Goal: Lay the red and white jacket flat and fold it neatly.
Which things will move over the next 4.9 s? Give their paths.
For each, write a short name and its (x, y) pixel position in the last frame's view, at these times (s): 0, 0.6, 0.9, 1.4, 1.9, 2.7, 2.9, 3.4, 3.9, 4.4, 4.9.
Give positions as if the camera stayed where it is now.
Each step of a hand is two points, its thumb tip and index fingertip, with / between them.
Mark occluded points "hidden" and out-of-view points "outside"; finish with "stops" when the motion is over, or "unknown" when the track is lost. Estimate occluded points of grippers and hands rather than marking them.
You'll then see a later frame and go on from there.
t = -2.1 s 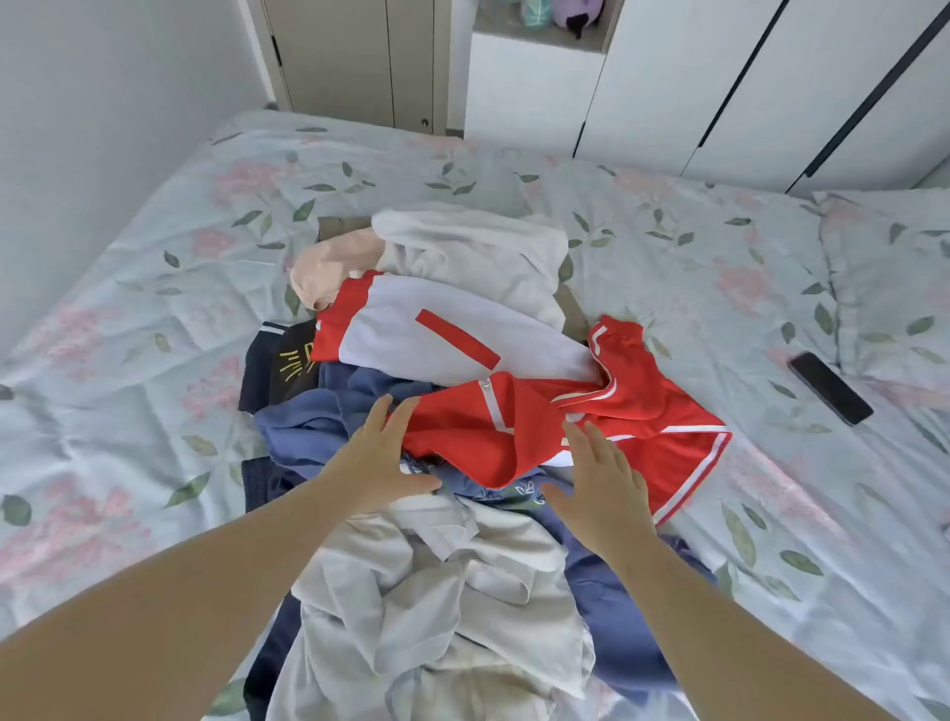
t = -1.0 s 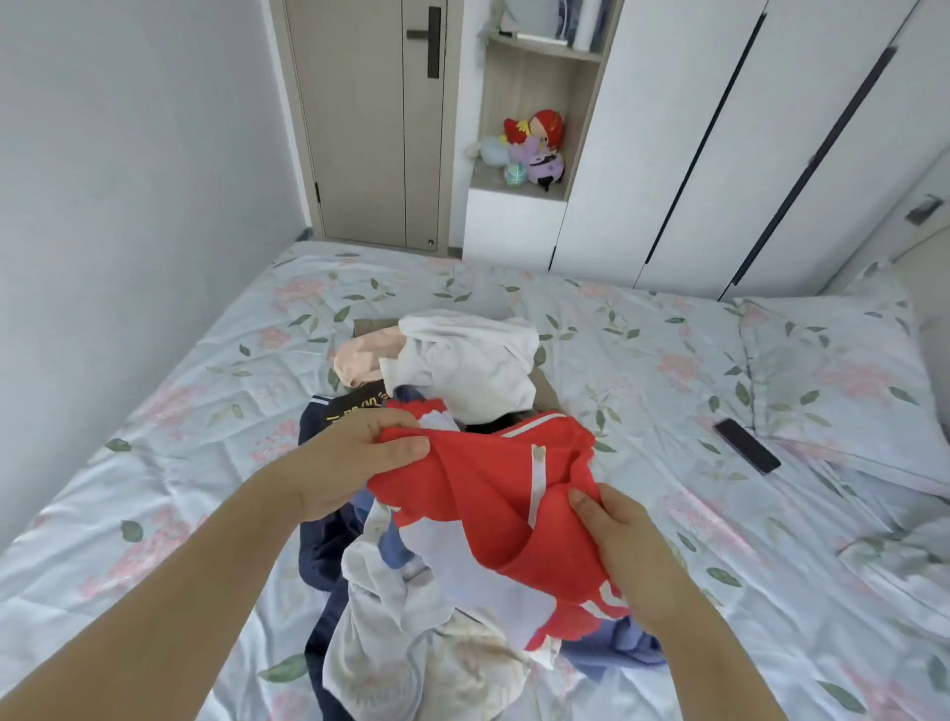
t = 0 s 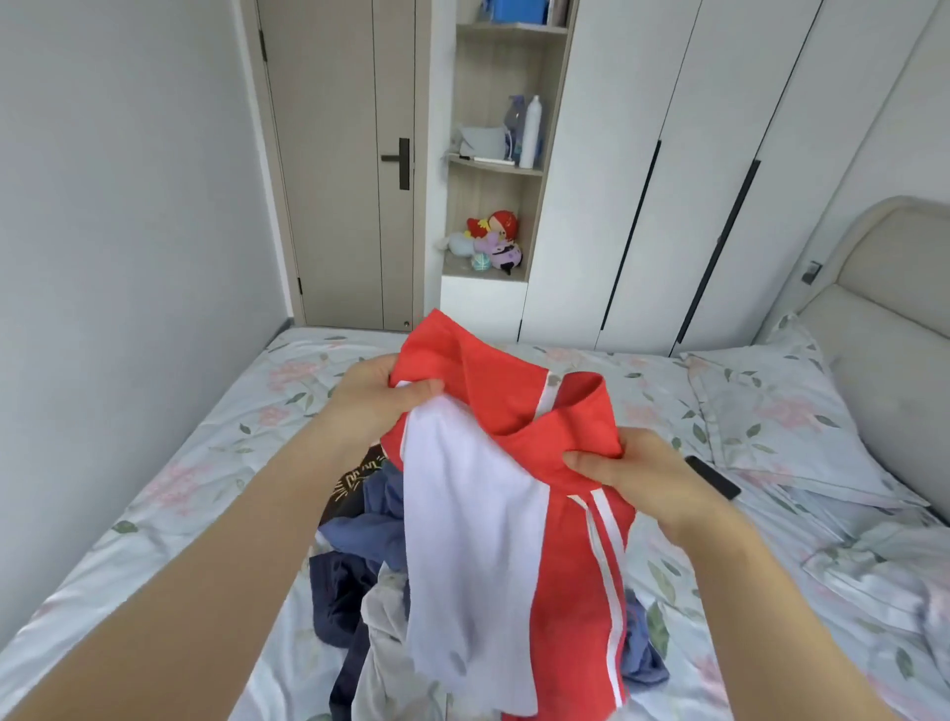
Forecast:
red and white zip jacket: (505, 520) (503, 542) (484, 525) (440, 415) (432, 467) (454, 460) (472, 426) (483, 489) (519, 470) (507, 659) outside
left hand: (440, 386)/(442, 376) (514, 458)/(503, 448) (451, 394)/(468, 399) (441, 209)/(476, 227) (413, 334)/(440, 354) (408, 305)/(387, 335) (357, 276)/(361, 295) (375, 320)/(397, 334) (399, 265)/(425, 276) (439, 514)/(445, 525) (625, 537)/(619, 533)
right hand: (561, 456)/(557, 444) (535, 389)/(515, 391) (556, 397)/(555, 402) (541, 310)/(532, 312) (498, 404)/(468, 436) (564, 286)/(548, 300) (612, 234)/(589, 243) (636, 300)/(621, 321) (695, 265)/(659, 270) (627, 528)/(613, 540) (897, 564)/(887, 579)

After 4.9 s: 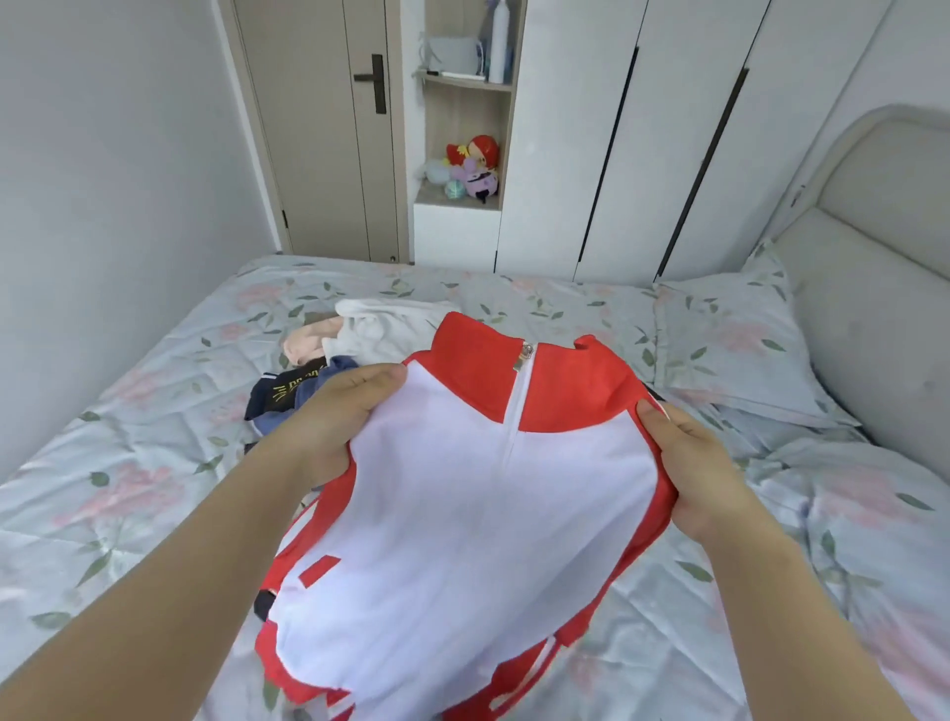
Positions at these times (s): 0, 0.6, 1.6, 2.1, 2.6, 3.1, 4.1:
red and white zip jacket: (475, 520) outside (613, 458) (570, 510) (568, 519) (569, 502) (575, 519)
left hand: (398, 376)/(411, 380) (500, 350)/(551, 355) (559, 334)/(540, 313) (500, 476)/(490, 452) (477, 483)/(471, 491) (495, 438)/(479, 412) (613, 508)/(598, 483)
right hand: (633, 401)/(615, 411) outside (693, 325)/(696, 319) (591, 482)/(596, 463) (557, 524)/(567, 505) (548, 528)/(566, 506) (695, 501)/(692, 506)

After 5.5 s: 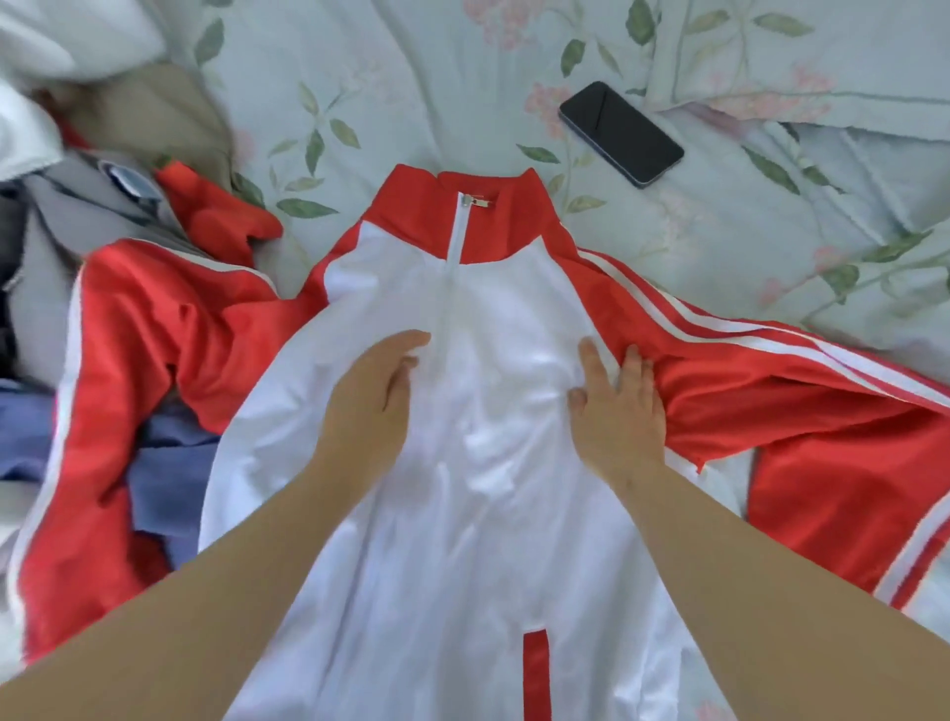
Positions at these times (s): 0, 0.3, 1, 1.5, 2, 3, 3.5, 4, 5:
red and white zip jacket: (445, 476) (423, 459) (399, 438) (376, 489) (211, 575) outside (105, 536) outside (460, 537)
left hand: (389, 366)/(423, 339) (235, 314)/(237, 279) (113, 305)/(33, 268) outside outside outside outside outside (391, 497)/(390, 498)
right hand: (580, 385)/(592, 334) (417, 373)/(443, 324) (409, 377)/(450, 333) (390, 410)/(427, 360) (95, 562)/(139, 506) outside outside outside (664, 544)/(679, 515)

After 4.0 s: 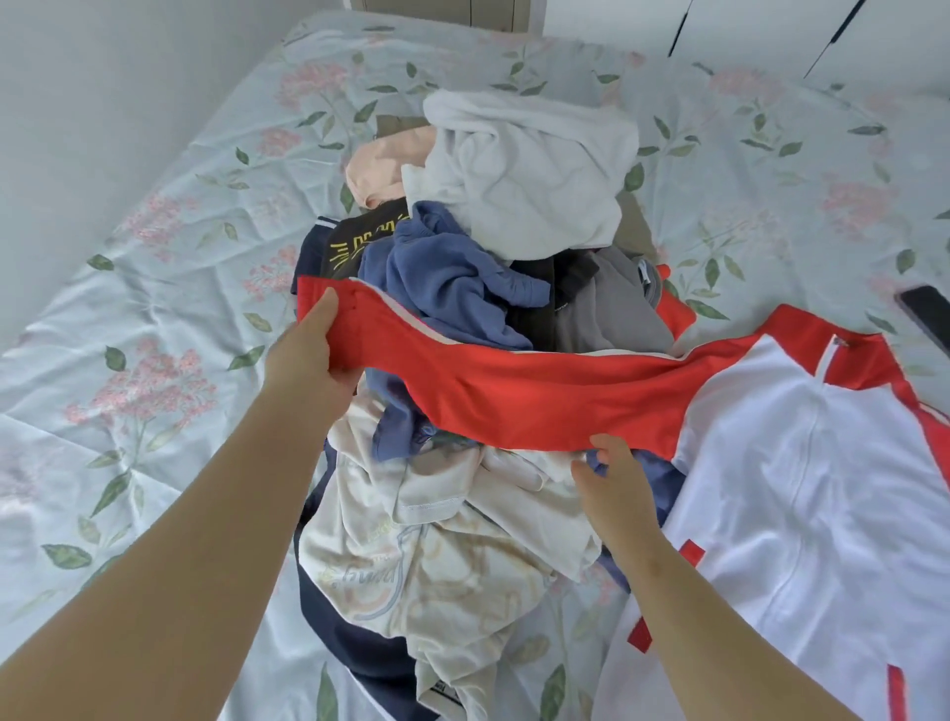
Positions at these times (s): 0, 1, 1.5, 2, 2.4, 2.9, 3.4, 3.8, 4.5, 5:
red and white zip jacket: (787, 513) (852, 577) (865, 562) (854, 559) (811, 553) outside outside outside (880, 562) outside
left hand: (339, 290)/(336, 300) (821, 531)/(806, 531) (836, 494)/(834, 489) (815, 493)/(790, 497) (902, 593)/(882, 540) outside outside outside outside outside
right hand: (580, 461)/(586, 434) outside outside outside outside outside outside outside outside outside

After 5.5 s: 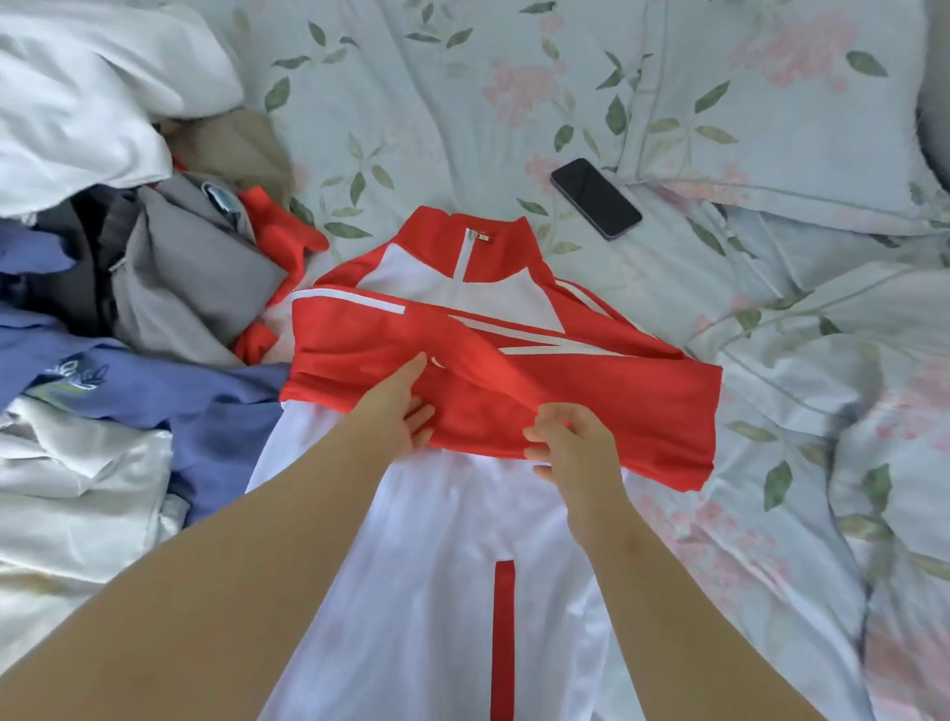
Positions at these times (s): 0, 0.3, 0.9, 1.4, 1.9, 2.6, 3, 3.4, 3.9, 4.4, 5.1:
red and white zip jacket: (453, 468) (449, 465) (461, 462) (447, 458) (453, 457) (431, 462) (441, 464) (438, 502) (429, 524) (417, 553) (454, 614)
left hand: (432, 349)/(421, 371) (455, 291)/(410, 343) (499, 352)/(440, 335) (540, 375)/(475, 332) (424, 308)/(422, 295) (304, 310)/(302, 284) (404, 413)/(400, 377) (321, 546)/(317, 502) (269, 699)/(220, 653) outside outside
right hand: (538, 424)/(533, 410) (557, 453)/(554, 439) (604, 446)/(621, 407) (548, 481)/(550, 437) (592, 468)/(591, 434) (504, 440)/(524, 401) (514, 477)/(527, 427) (510, 656)/(525, 609) outside outside outside

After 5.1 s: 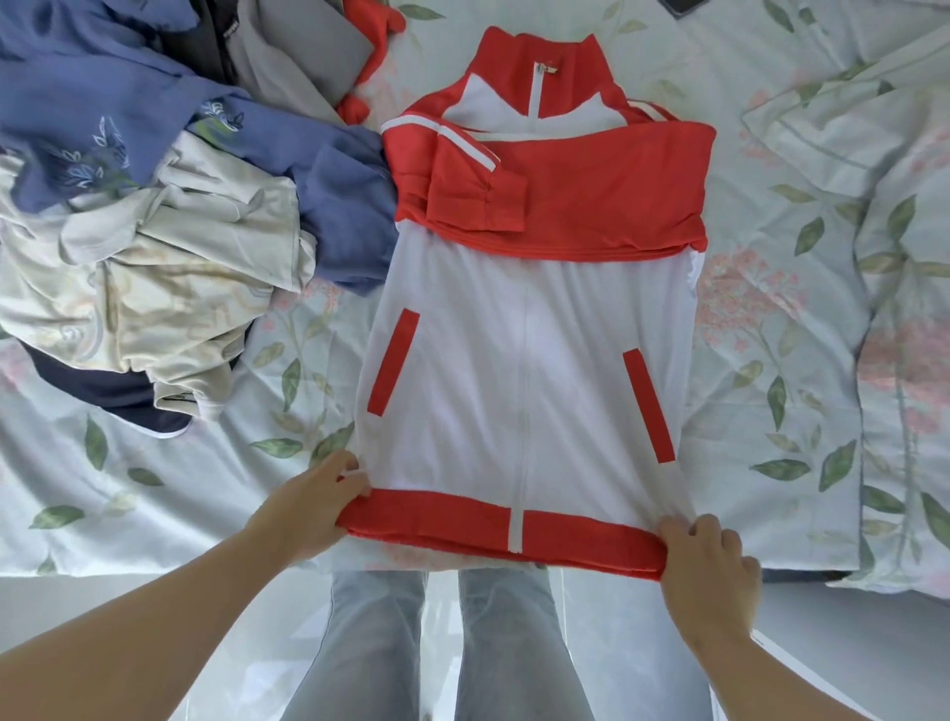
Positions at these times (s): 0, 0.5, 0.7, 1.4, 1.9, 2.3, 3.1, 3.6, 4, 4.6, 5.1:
red and white zip jacket: (534, 305) (531, 315) (530, 316) (526, 313) (525, 306) (523, 312) (521, 325) (534, 307) (546, 292) (566, 265) (551, 246)
left hand: (340, 529)/(369, 497) (389, 413)/(377, 420) (385, 446)/(373, 439) (403, 293)/(394, 319) (373, 254)/(362, 264) (388, 305)/(344, 272) (403, 546)/(454, 494) (424, 483)/(424, 477) unknown
right hand: (671, 539)/(657, 516) (668, 446)/(681, 439) (658, 399)/(668, 405) (691, 356)/(698, 361) (706, 301)/(709, 303) (677, 350)/(694, 325) (612, 584)/(570, 518) (641, 520)/(636, 541) unknown

